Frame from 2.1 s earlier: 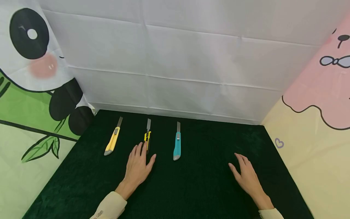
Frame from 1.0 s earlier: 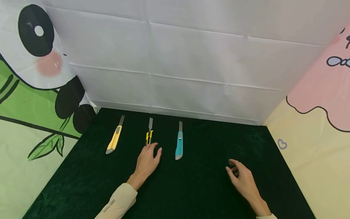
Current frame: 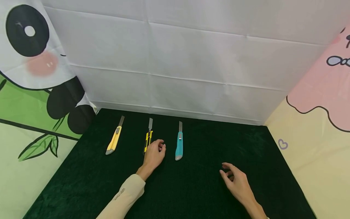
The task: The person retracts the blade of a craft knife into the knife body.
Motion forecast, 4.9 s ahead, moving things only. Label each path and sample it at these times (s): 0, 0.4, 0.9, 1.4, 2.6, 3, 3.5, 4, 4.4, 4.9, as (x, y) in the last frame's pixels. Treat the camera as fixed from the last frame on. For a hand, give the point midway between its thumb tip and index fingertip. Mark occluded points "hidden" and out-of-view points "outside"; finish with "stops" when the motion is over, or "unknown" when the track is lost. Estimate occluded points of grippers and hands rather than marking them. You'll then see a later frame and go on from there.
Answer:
left hand: (160, 143) (163, 142) (167, 142) (169, 142) (174, 143) (175, 143) (176, 143) (176, 144) (177, 144) (176, 147)
right hand: (216, 167) (213, 169) (212, 170) (209, 172) (203, 175) stops

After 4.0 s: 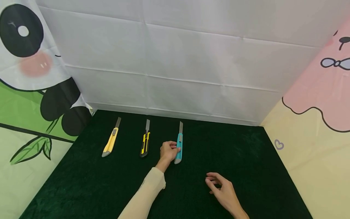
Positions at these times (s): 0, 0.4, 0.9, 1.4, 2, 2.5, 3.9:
teal craft knife: (180, 144) (180, 143) (180, 146) (182, 149) (187, 154) (190, 160) (193, 170)
left hand: (174, 145) (174, 145) (174, 148) (176, 151) (180, 158) (182, 163) (186, 172)
right hand: (201, 176) (201, 175) (200, 174) (199, 169) (199, 164) (199, 160) (191, 156)

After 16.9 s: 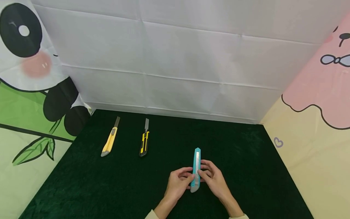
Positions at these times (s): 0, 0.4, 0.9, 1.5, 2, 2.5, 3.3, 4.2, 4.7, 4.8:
teal craft knife: (196, 170) (198, 172) (200, 174) (203, 175) (203, 177) stops
left hand: (188, 171) (190, 173) (193, 176) (196, 177) (196, 178) (196, 178) (190, 170) (174, 154) (168, 148) (167, 146)
right hand: (195, 164) (196, 166) (198, 169) (200, 171) stops

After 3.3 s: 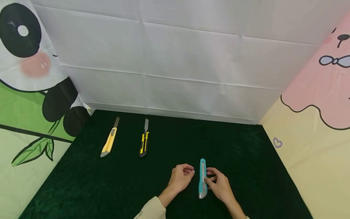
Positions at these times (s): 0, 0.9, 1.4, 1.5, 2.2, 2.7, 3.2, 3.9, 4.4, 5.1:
left hand: (189, 170) (174, 154) (168, 148) (166, 147) (156, 141) (148, 138) (141, 138) (139, 142) stops

